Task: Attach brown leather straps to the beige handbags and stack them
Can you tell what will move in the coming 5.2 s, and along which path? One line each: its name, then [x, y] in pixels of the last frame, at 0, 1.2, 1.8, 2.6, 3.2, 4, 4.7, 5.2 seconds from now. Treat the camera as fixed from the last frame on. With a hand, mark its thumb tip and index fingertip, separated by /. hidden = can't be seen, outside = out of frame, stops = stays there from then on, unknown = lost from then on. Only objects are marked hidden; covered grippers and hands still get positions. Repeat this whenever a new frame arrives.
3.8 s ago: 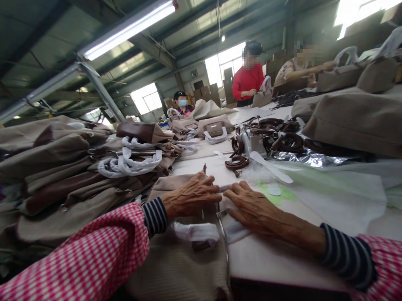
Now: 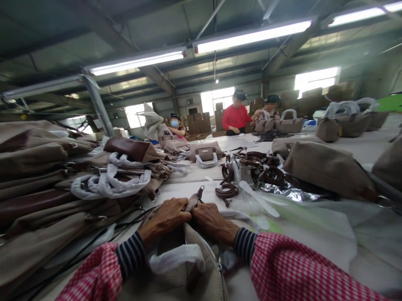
beige corduroy handbag with wrapped handles: [185, 255] [180, 282] [181, 277] [185, 272] [189, 278] [186, 275] [187, 274] [190, 271]
left hand: [187, 214]/[186, 213] [196, 216]/[189, 217] [190, 215]/[187, 217] [197, 226]/[202, 230] [186, 232]/[201, 238] [186, 236]/[198, 239] [186, 236]/[195, 236] [189, 232]/[196, 238]
right hand: [196, 215]/[196, 220] [205, 219]/[205, 219] [204, 216]/[202, 215] [211, 235]/[211, 236] [209, 237]/[210, 241] [208, 235]/[203, 242] [204, 237]/[201, 240] [201, 241]/[204, 245]

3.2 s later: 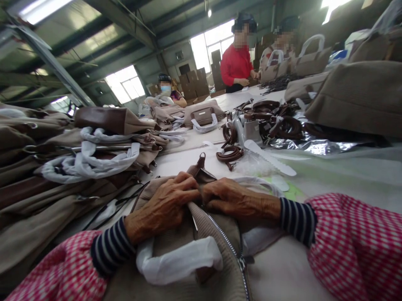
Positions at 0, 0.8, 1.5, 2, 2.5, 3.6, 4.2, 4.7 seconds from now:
beige corduroy handbag with wrapped handles: [192, 247] [189, 244] [189, 242] [192, 240] [189, 237] [186, 254] [186, 261] [193, 247]
left hand: [185, 203]/[202, 206] [186, 206]/[199, 208] [186, 206]/[195, 205] [188, 202]/[196, 208] [186, 201]/[190, 209] [194, 217]/[195, 214] [187, 216]/[196, 218] [196, 202]/[207, 205]
right hand: [211, 205]/[212, 210] [209, 204]/[204, 211] [205, 206]/[202, 209] [202, 210]/[206, 214] [210, 205]/[200, 208] [208, 201]/[204, 201] [208, 200]/[205, 199] [220, 190]/[213, 187]

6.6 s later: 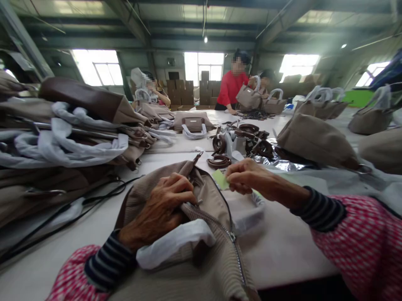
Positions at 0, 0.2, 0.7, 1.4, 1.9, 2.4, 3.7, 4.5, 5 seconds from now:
beige corduroy handbag with wrapped handles: [185, 238] [188, 235] [188, 234] [183, 235] [187, 234] [189, 234] [188, 244] [182, 246] [183, 205]
small light green tag: [220, 179] [199, 186] [197, 189] [196, 196] [203, 201] [199, 198] hidden hidden hidden
left hand: [187, 205]/[197, 209] [186, 206]/[196, 209] [187, 205]/[197, 207] [179, 206]/[189, 209] [181, 212]/[192, 216] [181, 213]/[193, 215] [185, 221]/[196, 222] [186, 222]/[199, 220] [187, 227]/[201, 220]
right hand: [231, 184]/[232, 189] [208, 187]/[208, 193] [199, 188]/[205, 193] [197, 194]/[200, 196] [203, 203]/[212, 201] [204, 195]/[206, 197] [201, 221]/[204, 220] [205, 216]/[201, 227] [206, 228]/[205, 220]

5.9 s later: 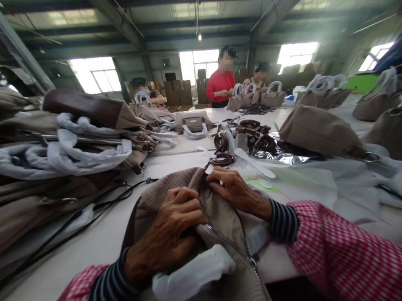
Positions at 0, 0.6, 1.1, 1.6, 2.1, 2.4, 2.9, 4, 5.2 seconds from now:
beige corduroy handbag with wrapped handles: [195, 242] [196, 248] [194, 235] [190, 236] [190, 230] [190, 230] [192, 235] [195, 206] [191, 233]
left hand: [200, 229]/[209, 234] [196, 219]/[208, 219] [199, 188]/[202, 190] [193, 182]/[195, 184] [193, 183]/[195, 176] [191, 184]/[198, 176] [189, 185]/[197, 177] [195, 188]/[200, 194] [196, 182]/[194, 188]
right hand: [211, 184]/[208, 186] [217, 208]/[208, 203] [201, 190]/[205, 192] [198, 186]/[193, 180] [200, 185]/[199, 183] [200, 187]/[199, 188] [200, 185]/[197, 186] [212, 194]/[200, 189] [259, 160]/[259, 161]

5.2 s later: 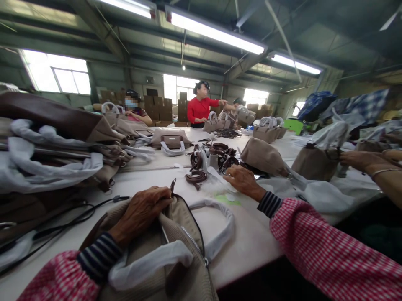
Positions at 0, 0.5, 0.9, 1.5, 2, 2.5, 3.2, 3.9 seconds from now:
long white paper strip: [220, 178] [222, 176] [223, 177] [194, 189] [216, 176] [184, 201] [191, 178] [188, 177]
right hand: [225, 178]/[226, 179] [221, 174]/[223, 175] [223, 177]/[225, 181] [190, 189]/[198, 188] [211, 174]/[216, 174] [184, 201]/[188, 208] [195, 180]/[200, 185] [193, 179]/[193, 182]

